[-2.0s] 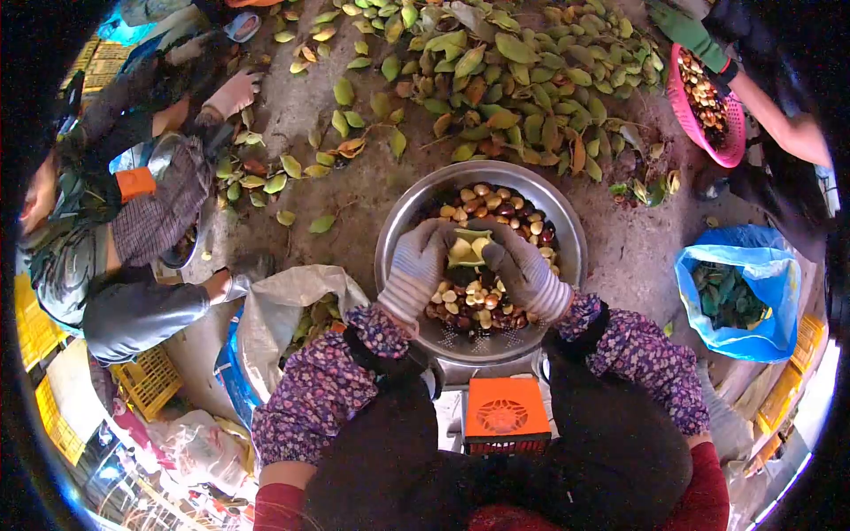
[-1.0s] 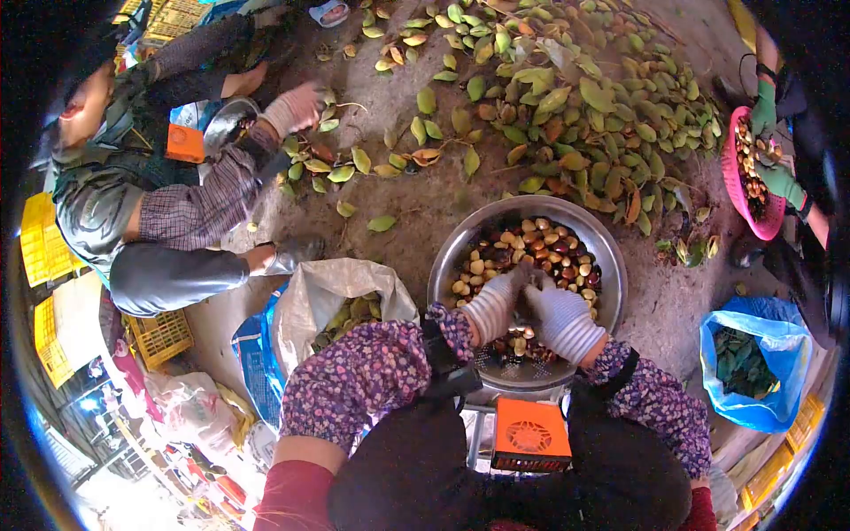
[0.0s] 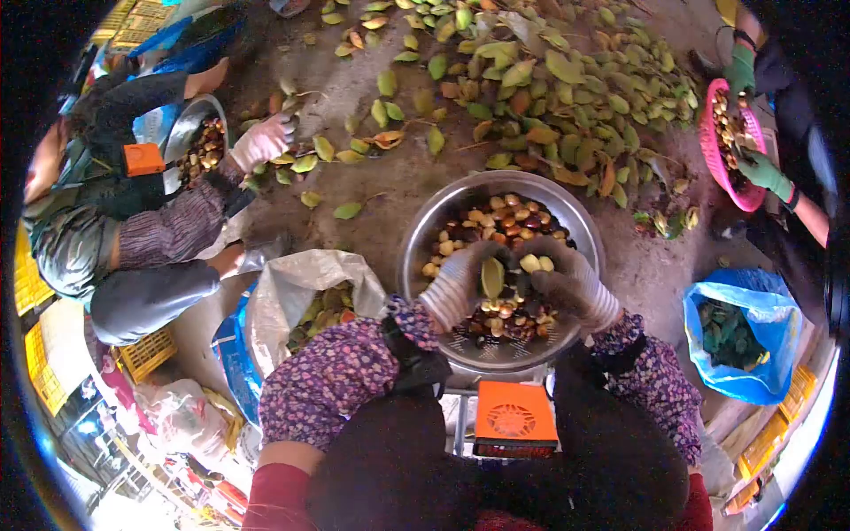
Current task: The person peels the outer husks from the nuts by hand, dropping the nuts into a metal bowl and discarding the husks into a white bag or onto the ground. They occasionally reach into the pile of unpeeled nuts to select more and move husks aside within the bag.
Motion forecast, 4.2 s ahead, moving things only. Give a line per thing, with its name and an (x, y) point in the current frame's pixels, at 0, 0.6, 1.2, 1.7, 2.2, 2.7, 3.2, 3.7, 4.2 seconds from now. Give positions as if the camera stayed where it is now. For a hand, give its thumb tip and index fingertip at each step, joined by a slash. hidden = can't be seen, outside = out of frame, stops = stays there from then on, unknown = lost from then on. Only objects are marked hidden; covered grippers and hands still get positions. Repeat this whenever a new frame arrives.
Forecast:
green nut pod with pale interior: (493, 276) (456, 254) hidden hidden hidden hidden hidden hidden hidden
orange-brown split pod: (386, 138) (386, 138) (387, 132) (478, 251) (339, 305) hidden hidden hidden hidden
green nut pod with long stem: (348, 211) (348, 211) (348, 211) (348, 211) (348, 211) (341, 199) (437, 213) (508, 237) (521, 238)
left hand: (498, 253)/(511, 254) (460, 210)/(471, 212) (383, 140)/(377, 133) (469, 258)/(460, 238) (344, 309)/(329, 308) (352, 219)/(344, 212) (422, 201)/(439, 202) (487, 218)/(497, 216) (511, 242)/(512, 233)
right hand: (531, 283)/(518, 256) (541, 249)/(541, 233) (524, 244)/(523, 243) (487, 269)/(487, 241) (528, 254)/(528, 242) (540, 268)/(539, 259) (507, 251)/(514, 230) (516, 249)/(517, 239) (529, 234)/(529, 231)

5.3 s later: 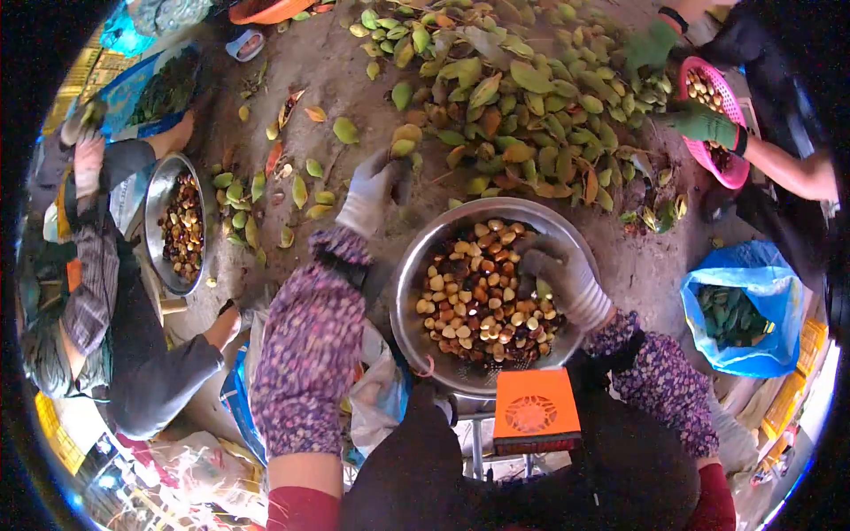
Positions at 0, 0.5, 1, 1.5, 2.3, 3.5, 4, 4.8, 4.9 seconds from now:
slender green nut pod: (401, 149) (489, 284) (499, 286) (470, 278) (486, 300) (456, 289) (490, 309) (530, 290) (538, 280)
yellow-brown nut pod: (408, 133) (532, 282) (541, 285) (522, 288) (520, 292) (513, 299) (473, 290) hidden hidden
left hand: (402, 165)/(405, 158) (502, 304)/(508, 288) (527, 288)/(518, 280) (502, 272)/(497, 280) (507, 301)/(489, 290) (487, 290)/(489, 291) (438, 280)/(477, 286) (335, 392)/(323, 374) (330, 408)/(314, 388)
right hand: (532, 254)/(521, 252) (531, 254)/(512, 266) (542, 276)/(527, 265) (505, 313)/(507, 269) (507, 301)/(512, 281) (534, 296)/(523, 275) (508, 320)/(497, 318) (535, 296)/(529, 296) (545, 285)/(539, 283)

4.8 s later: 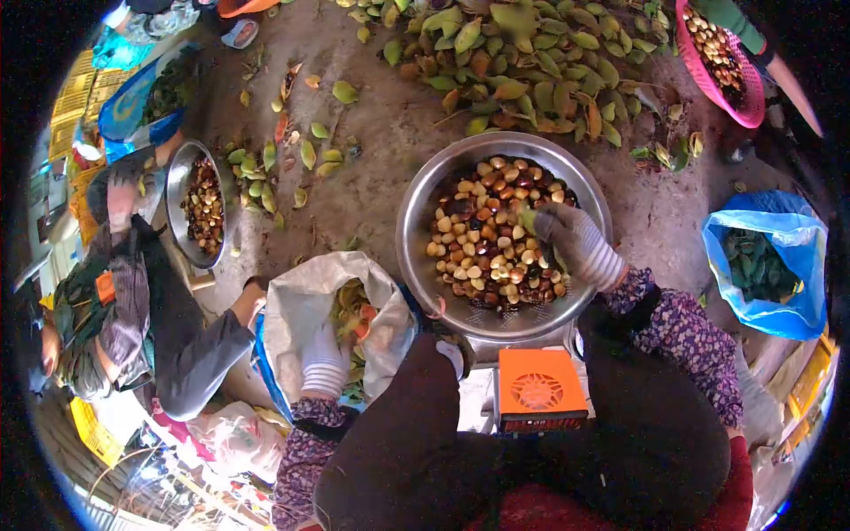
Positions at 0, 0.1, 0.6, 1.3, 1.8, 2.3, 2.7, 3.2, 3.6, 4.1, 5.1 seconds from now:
slender green nut pod: (530, 220) (540, 211) (533, 219) hidden hidden hidden hidden (560, 251) (531, 241) (507, 228) (518, 238)
small yellow-green nut pod: hidden hidden (482, 190) (522, 213) (530, 231) (513, 228) (525, 219) (483, 231) (523, 286) (501, 276) (498, 278)
left hand: (347, 338)/(336, 321) (344, 355)/(329, 337) (466, 187)/(463, 180) (513, 207)/(521, 209) (521, 227)/(519, 212) (508, 238)/(505, 214) (519, 224)/(515, 204) (470, 199)/(477, 203) (538, 252)/(520, 224) (518, 243)/(512, 216) (508, 250)/(515, 223)
right hand: (532, 223)/(528, 225) (543, 214)/(539, 213) (542, 220)/(535, 208) (529, 216)/(530, 213) (531, 216)/(529, 232) (511, 232)/(510, 231) (519, 233)/(516, 216) (548, 205)/(522, 208) (562, 182)/(532, 194) (522, 236)/(527, 232) (530, 230)/(521, 238)

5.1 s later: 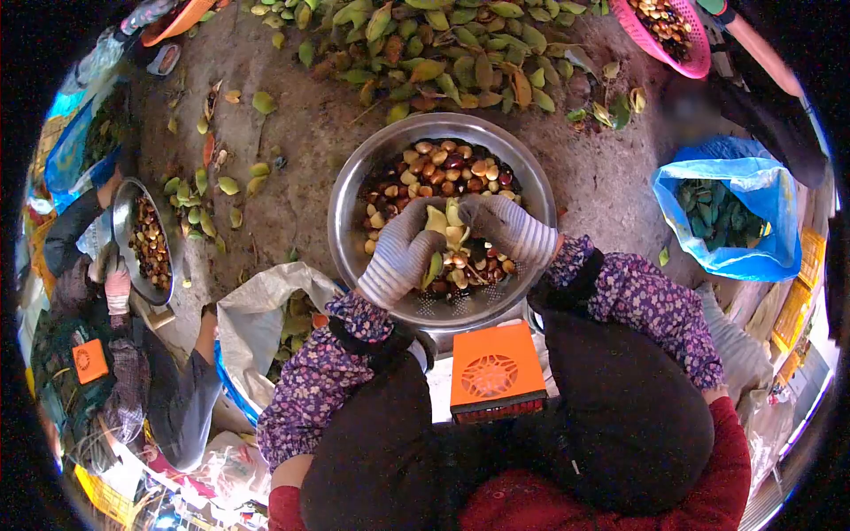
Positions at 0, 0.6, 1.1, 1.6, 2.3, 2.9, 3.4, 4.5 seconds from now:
slender green nut pod: (448, 223) (447, 232) (447, 225) (441, 232) (357, 244) hidden hidden hidden
small yellow-green nut pod: (433, 268) (448, 275) (448, 272) (438, 266) (361, 255) hidden hidden hidden
left hand: (438, 237)/(442, 208) (452, 224)/(437, 213) (445, 224)/(436, 214) (426, 220)/(430, 226) (345, 253)/(338, 238) (299, 378)/(295, 376) (319, 390)/(311, 389) unknown
right hand: (460, 213)/(452, 223) (467, 243)/(458, 219) (458, 237)/(463, 214) (456, 234)/(445, 211) (456, 241)/(449, 209) (509, 171)/(507, 161) (530, 93)/(537, 81) unknown

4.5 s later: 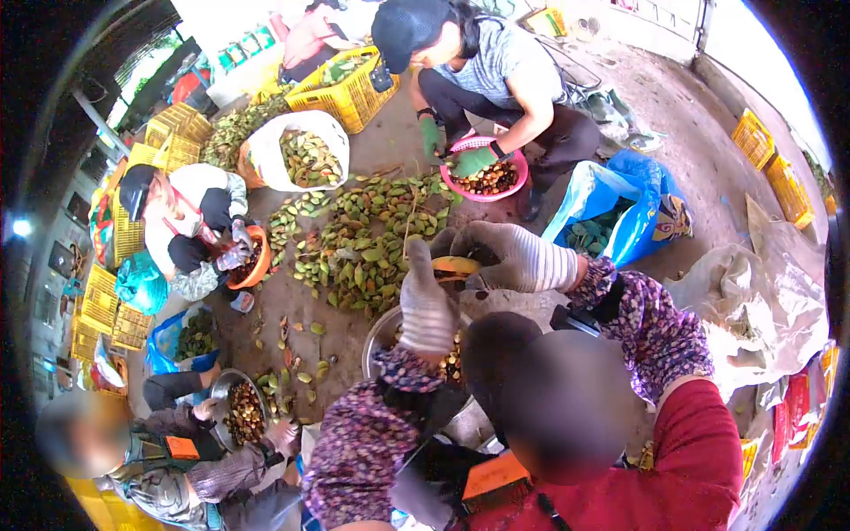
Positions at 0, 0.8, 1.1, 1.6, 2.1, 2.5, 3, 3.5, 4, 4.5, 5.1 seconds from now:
orange nut pod with long stem: (454, 267) (371, 408) (248, 473) hidden hidden hidden hidden hidden hidden hidden hidden
plump green nut pod: hidden hidden hidden hidden hidden (358, 266) (382, 298) (385, 310) (384, 324) (388, 324) (400, 340)
left hand: (423, 243)/(468, 245) (328, 404)/(359, 381) (223, 470)/(240, 458) (354, 486)/(347, 485) (317, 352)/(312, 348) (361, 274)/(351, 265) (379, 307)/(377, 301) (382, 316)/(379, 311) (376, 330)/(384, 330) (381, 333)/(386, 334) (392, 337)/(401, 335)
right hand: (469, 283)/(453, 253) (375, 398)/(374, 396) (393, 392)/(390, 391) (561, 248)/(553, 251) (504, 291)/(504, 287) (441, 298)/(439, 292) (389, 302)/(389, 290) (384, 306)/(383, 309) (390, 320)/(390, 317) (399, 336)/(394, 323) (413, 358)/(405, 349)

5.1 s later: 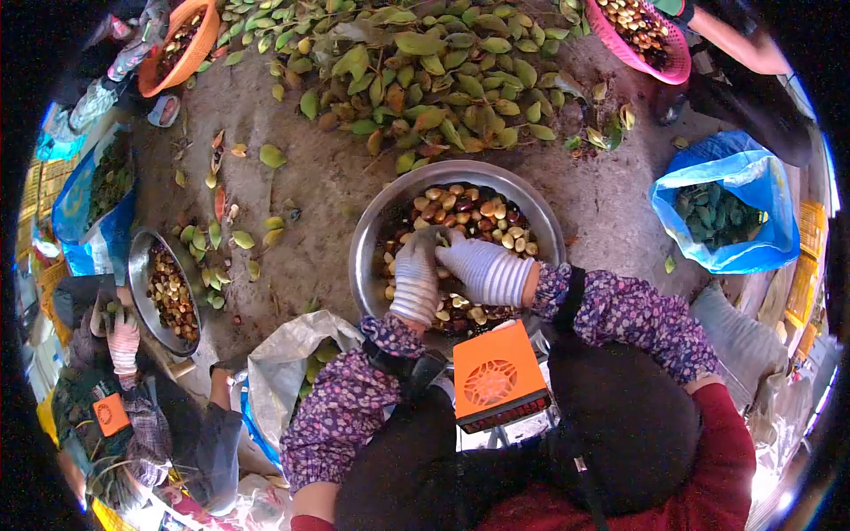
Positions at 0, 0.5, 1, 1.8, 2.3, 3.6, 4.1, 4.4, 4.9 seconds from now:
plump green nut pod: (440, 239) (456, 229) (450, 244) hidden hidden hidden hidden hidden hidden
cluster of green pods on a stem: hidden hidden hidden hidden (513, 125) (430, 216) (431, 216) (456, 223) (450, 223)
left hand: (428, 233)/(443, 227) (443, 214)/(456, 219) (439, 219)/(444, 226) (392, 240)/(371, 233) (405, 233)/(402, 214) (441, 241)/(450, 229) (434, 246)/(439, 235) (445, 231)/(447, 216) (431, 237)/(448, 234)
right hand: (456, 282)/(444, 255) (467, 258)/(459, 238) (467, 278)/(458, 258) (513, 148)/(516, 136) (499, 127)/(513, 113) (475, 214)/(465, 208) (462, 235)/(456, 216) (469, 237)/(464, 208) (454, 269)/(456, 232)

